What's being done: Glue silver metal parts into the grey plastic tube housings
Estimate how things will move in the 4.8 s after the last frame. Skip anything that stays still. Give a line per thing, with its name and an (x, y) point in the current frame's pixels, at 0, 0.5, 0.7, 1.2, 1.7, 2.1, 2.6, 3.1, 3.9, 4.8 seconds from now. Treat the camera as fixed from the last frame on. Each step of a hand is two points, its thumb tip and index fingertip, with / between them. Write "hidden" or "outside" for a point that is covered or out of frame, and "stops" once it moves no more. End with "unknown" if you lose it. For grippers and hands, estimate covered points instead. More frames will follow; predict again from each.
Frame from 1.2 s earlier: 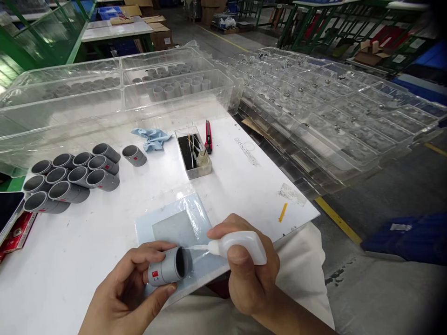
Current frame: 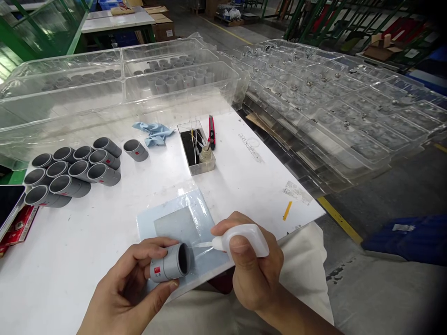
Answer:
white glue bottle: (242, 241) (243, 242) (253, 237) (251, 249) (239, 248) (240, 245) (241, 244) (252, 241) (240, 241) (243, 241)
left hand: (169, 274)/(162, 258) (170, 275)/(162, 259) (170, 276)/(165, 252) (167, 267)/(153, 271) (169, 272)/(160, 257) (168, 272)/(160, 258) (170, 275)/(159, 262) (175, 276)/(166, 246) (168, 276)/(162, 262) (167, 274)/(161, 262)
right hand: (231, 237)/(214, 236) (233, 239)/(216, 245) (259, 225)/(227, 238) (243, 249)/(220, 241) (223, 247)/(210, 240) (227, 244)/(212, 239) (229, 242)/(213, 241) (251, 235)/(223, 242) (229, 237)/(213, 239) (236, 234)/(215, 245)

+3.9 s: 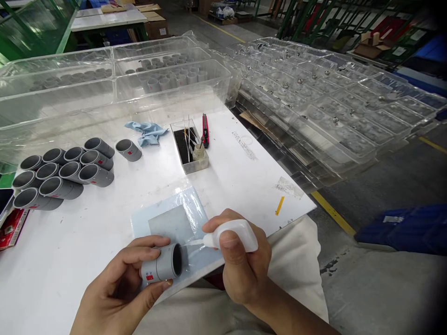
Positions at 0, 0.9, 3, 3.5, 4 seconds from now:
grey plastic tube housing: (162, 265) (160, 265) hidden hidden (162, 256)
white glue bottle: (232, 236) (235, 236) (236, 138) (227, 143) (227, 143)
right hand: (220, 233)/(205, 235) (227, 229)/(207, 241) (227, 143)/(226, 140) (334, 95)/(313, 107) (319, 107)/(318, 110)

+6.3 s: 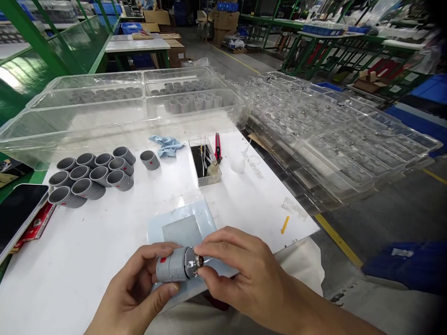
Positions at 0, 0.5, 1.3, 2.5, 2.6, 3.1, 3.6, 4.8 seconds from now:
grey plastic tube housing: (173, 265) (173, 266) (174, 267) (173, 253) (172, 253) (175, 244) (176, 244) (171, 265)
silver metal part: (193, 263) (193, 264) (193, 266) (177, 248) (177, 248) (176, 242) (176, 243) hidden
thin metal tool with dark handle: hidden hidden hidden (216, 163) (211, 161) (228, 163) (179, 234) (231, 179)
left hand: (176, 276)/(169, 255) (176, 277)/(169, 255) (177, 278)/(170, 255) (182, 258)/(180, 233) (181, 255)/(173, 229) (182, 250)/(178, 226) (182, 250)/(178, 225) (184, 267)/(178, 249)
right hand: (202, 270)/(192, 250) (204, 268)/(190, 255) (204, 272)/(191, 257) (219, 168)/(221, 156) (215, 160)/(215, 165) (232, 165)/(229, 168) (181, 235)/(174, 235) (236, 183)/(231, 182)

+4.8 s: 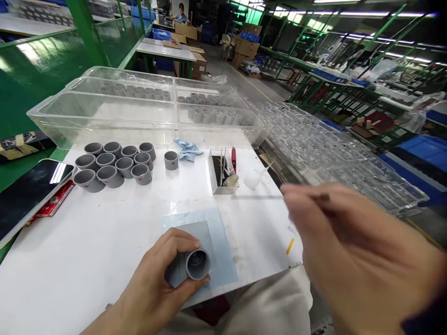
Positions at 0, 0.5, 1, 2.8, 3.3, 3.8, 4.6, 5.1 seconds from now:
grey plastic tube housing: (142, 174) (142, 174) (142, 174) (142, 174) (142, 174) (188, 240) (188, 252) (190, 259)
white glue bottle: (252, 179) (252, 179) (252, 179) (277, 178) hidden hidden (281, 253) (274, 268)
thin metal tool with dark handle: (281, 196) (216, 261) (224, 254) hidden hidden hidden hidden (251, 173)
left hand: (200, 270)/(200, 251) (199, 269)/(203, 252) (198, 271)/(209, 247) unknown
right hand: (284, 201)/(284, 199) (217, 262)/(212, 265) (223, 256)/(218, 264) (267, 182)/(266, 185) unknown

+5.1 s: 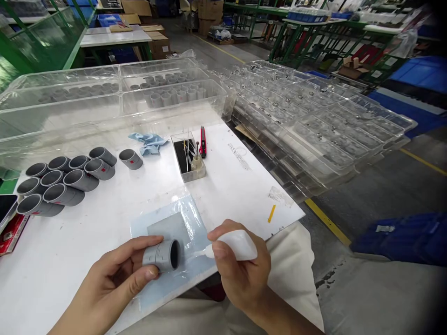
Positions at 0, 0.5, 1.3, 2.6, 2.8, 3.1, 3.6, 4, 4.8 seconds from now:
white glue bottle: (234, 246) (232, 244) (232, 245) (242, 244) (235, 244) (228, 244) (225, 239) (225, 240) (230, 238)
left hand: (159, 260)/(162, 240) (159, 261)/(162, 240) (159, 260)/(162, 240) (159, 268)/(160, 240) (158, 264)/(156, 239) (159, 264)/(157, 239) (159, 266)/(158, 240) (155, 267)/(156, 240) (155, 267)/(147, 264)
right hand: (213, 242)/(212, 244) (224, 242)/(209, 242) (224, 242)/(208, 242) (239, 240)/(216, 243) (227, 241)/(211, 240) (216, 242)/(204, 237) (217, 235)/(204, 234) (215, 234)/(203, 235) (227, 230)/(208, 234)

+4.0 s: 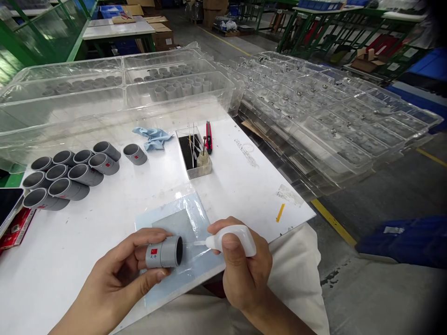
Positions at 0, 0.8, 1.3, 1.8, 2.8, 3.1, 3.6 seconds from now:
left hand: (160, 265)/(161, 238) (160, 265)/(152, 262) (163, 269)/(152, 275) (163, 268)/(152, 267) (158, 268)/(152, 260) (158, 271)/(152, 264) (155, 273)/(151, 269)
right hand: (224, 234)/(210, 235) (236, 230)/(216, 233) (224, 230)/(209, 233) (224, 226)/(208, 238) (227, 235)/(209, 235) (225, 230)/(210, 231) (221, 231)/(209, 231)

